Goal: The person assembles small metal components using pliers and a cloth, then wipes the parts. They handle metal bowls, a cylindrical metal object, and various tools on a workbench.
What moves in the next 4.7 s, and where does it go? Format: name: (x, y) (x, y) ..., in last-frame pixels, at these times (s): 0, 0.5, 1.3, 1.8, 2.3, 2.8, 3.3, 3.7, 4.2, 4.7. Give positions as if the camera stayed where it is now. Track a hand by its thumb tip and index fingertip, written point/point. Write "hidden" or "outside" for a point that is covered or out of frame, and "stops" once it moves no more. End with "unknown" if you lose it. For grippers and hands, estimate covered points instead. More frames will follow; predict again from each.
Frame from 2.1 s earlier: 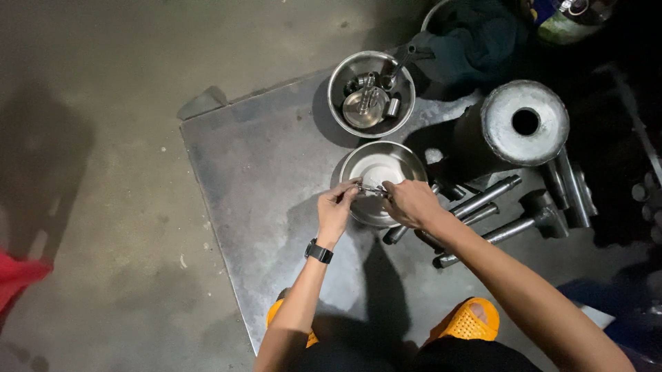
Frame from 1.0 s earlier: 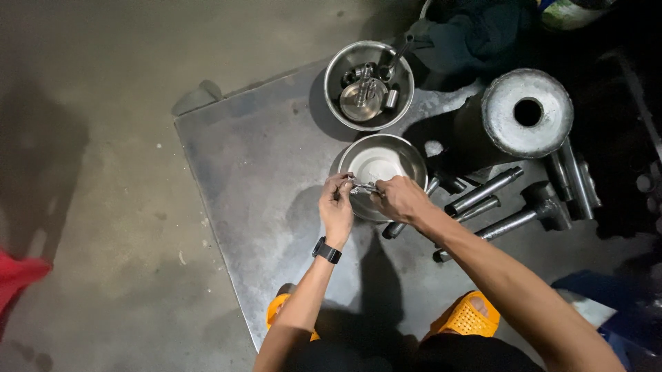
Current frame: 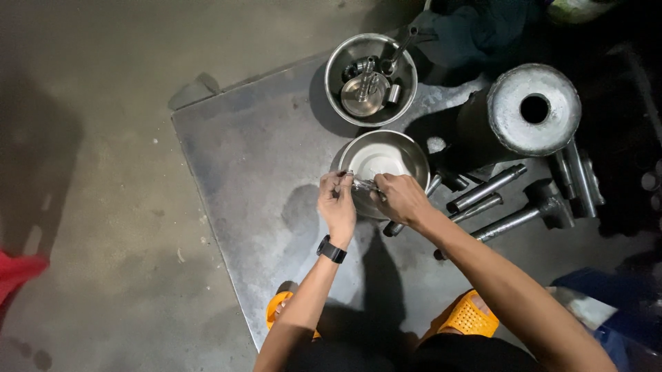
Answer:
metal pliers: (370, 187) (353, 228) (327, 245) stops
small needle bearing cage: (346, 179) (307, 171) (326, 180) (341, 182) stops
left hand: (349, 178)/(348, 182) (307, 174)/(310, 171) (321, 187)/(324, 181) (340, 193)/(343, 185) (336, 187)/(339, 180) (335, 188)/(338, 182) (341, 191)/(342, 183) (335, 187)/(338, 180) (332, 187)/(334, 180) (339, 190)/(341, 183)
right hand: (375, 194)/(381, 188) (367, 232)/(360, 212) (353, 197)/(356, 194) (349, 187)/(349, 182) (358, 196)/(361, 192) (358, 185)/(364, 179) (348, 186)/(349, 180) (351, 182)/(352, 179) (350, 189)/(351, 181) (348, 183)/(345, 178)

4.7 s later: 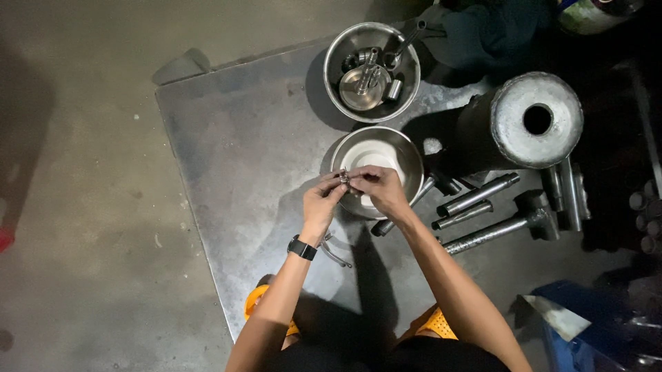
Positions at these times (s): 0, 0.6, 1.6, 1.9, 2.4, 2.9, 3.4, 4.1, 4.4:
metal pliers: (331, 247) (331, 247) (331, 247) (331, 247) (331, 247) (331, 247) (324, 233) (433, 256) (386, 197)
small needle bearing cage: (344, 178) (347, 180) (345, 177) (342, 176) (346, 180) (336, 171) (328, 170) (341, 170) (345, 178)
left hand: (344, 187)/(346, 180) (346, 190)/(348, 182) (345, 188)/(346, 180) (341, 186)/(343, 178) (347, 192)/(348, 181) (338, 183)/(338, 173) (324, 176)/(328, 169) (335, 176)/(340, 170) (338, 178)/(344, 173)
right hand: (354, 181)/(352, 175) (355, 180)/(353, 177) (359, 173)/(359, 174) (365, 189)/(366, 185) (357, 183)/(354, 178) (344, 205)/(350, 202) (336, 251)/(328, 222) (477, 248)/(429, 230) (382, 205)/(383, 202)

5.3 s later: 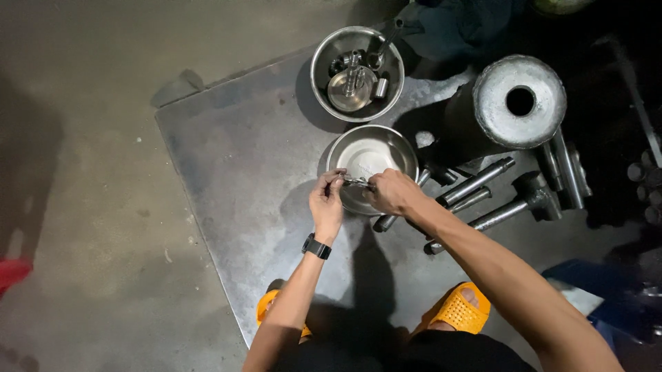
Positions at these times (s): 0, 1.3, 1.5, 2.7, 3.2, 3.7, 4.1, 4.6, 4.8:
metal pliers: (365, 184) (367, 185) (367, 186) (340, 252) stops
small needle bearing cage: (342, 177) (344, 175) (345, 176) (305, 169) (314, 175) (327, 180) (335, 182) (328, 175) (330, 175)
left hand: (340, 179)/(343, 177) (340, 177)/(342, 178) (342, 177)/(342, 178) (307, 175)/(307, 173) (312, 181)/(315, 177) (324, 187)/(326, 178) (334, 190)/(338, 182) (325, 183)/(328, 176) (327, 182)/(330, 176)
right hand: (369, 194)/(374, 194) (366, 192)/(375, 189) (367, 193)/(375, 189) (355, 259)/(346, 243) (341, 192)/(342, 184) (347, 182)/(346, 176) (342, 183)/(343, 177) stops

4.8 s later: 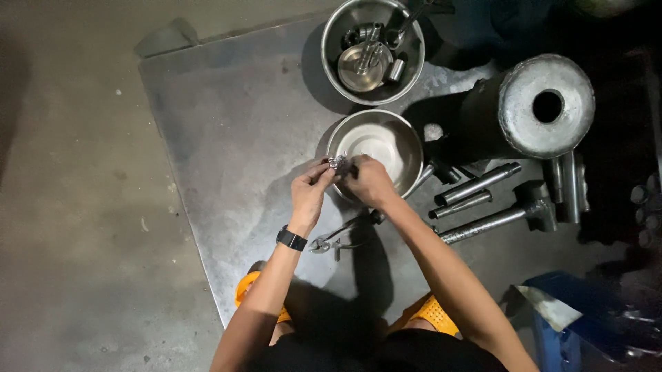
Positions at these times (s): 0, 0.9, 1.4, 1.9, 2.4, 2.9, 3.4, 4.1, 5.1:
metal pliers: (334, 240) (334, 240) (334, 240) (334, 240) (334, 240) (334, 240) (334, 240) (336, 247) (367, 177)
left hand: (331, 171)/(334, 165) (331, 176)/(334, 169) (329, 176)/(332, 169) (334, 181)/(336, 172) (335, 180)/(337, 171) (332, 176)/(336, 172) (344, 184)/(345, 175) (326, 167)/(331, 162) (344, 170)/(347, 165)
right hand: (345, 176)/(351, 166) (351, 174)/(354, 167) (347, 184)/(348, 178) (346, 175)/(347, 168) (352, 171)/(353, 166) (352, 177)/(354, 172) (349, 175)/(351, 171) (343, 257)/(338, 240) (373, 187)/(376, 186)

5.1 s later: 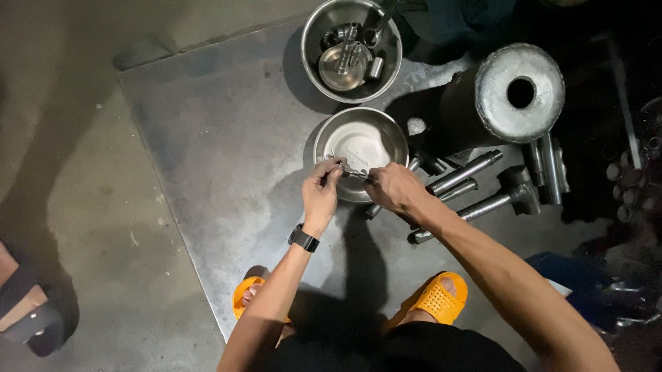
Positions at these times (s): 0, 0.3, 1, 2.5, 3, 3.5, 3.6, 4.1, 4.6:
metal pliers: (363, 176) (363, 176) (360, 177) (347, 245) stops
small needle bearing cage: (342, 165) (340, 164) (334, 163) (334, 174) (356, 152) (363, 93) stops
shallow steel pan: (361, 154) (361, 154) (361, 154) (361, 154) (361, 154) (362, 166) (361, 167) (342, 139) (442, 205)
bunch of loose needle rollers: hidden hidden hidden hidden hidden (332, 174) (330, 175) (314, 167) hidden
left hand: (340, 171)/(342, 165) (338, 170)/(340, 169) (337, 166)/(335, 165) (335, 185)/(325, 167) (339, 197)/(326, 175) (322, 175)/(316, 178) (319, 176)/(318, 181) (302, 177)/(307, 178) (317, 193)/(314, 181)
right hand: (370, 185)/(373, 184) (366, 184)/(371, 180) (365, 186)/(366, 175) (354, 188)/(349, 182) (364, 164)/(357, 149) (371, 105)/(369, 91) (387, 119)/(383, 106) (382, 175)/(365, 177) (377, 157)/(357, 159)

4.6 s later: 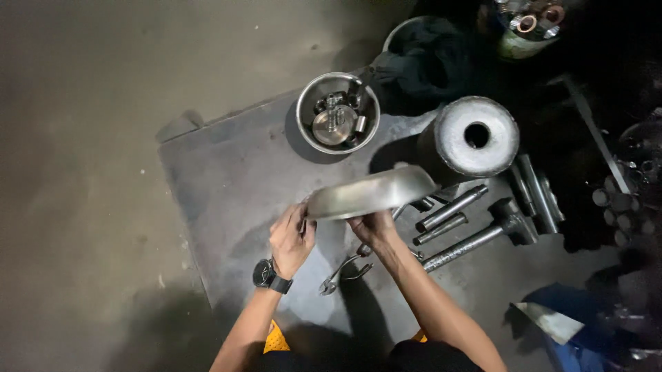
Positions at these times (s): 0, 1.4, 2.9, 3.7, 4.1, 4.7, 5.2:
shallow steel pan: (370, 193) (411, 169) (429, 146) (345, 231) (351, 212) stops
small dark metal ring: hidden hidden (596, 180) (412, 328) (409, 329) (404, 331) (428, 322)
left hand: (309, 216)/(307, 205) (346, 173)/(342, 169) (368, 158)/(355, 170) (314, 246)/(299, 256) (406, 281)/(393, 274) (421, 317)/(411, 322) (443, 316)/(432, 315)
right hand: (370, 192)/(352, 193) (660, 153)/(648, 166) (588, 184)/(588, 176) (405, 334)/(406, 329) outside (567, 340)/(570, 338) (514, 325)/(520, 332)

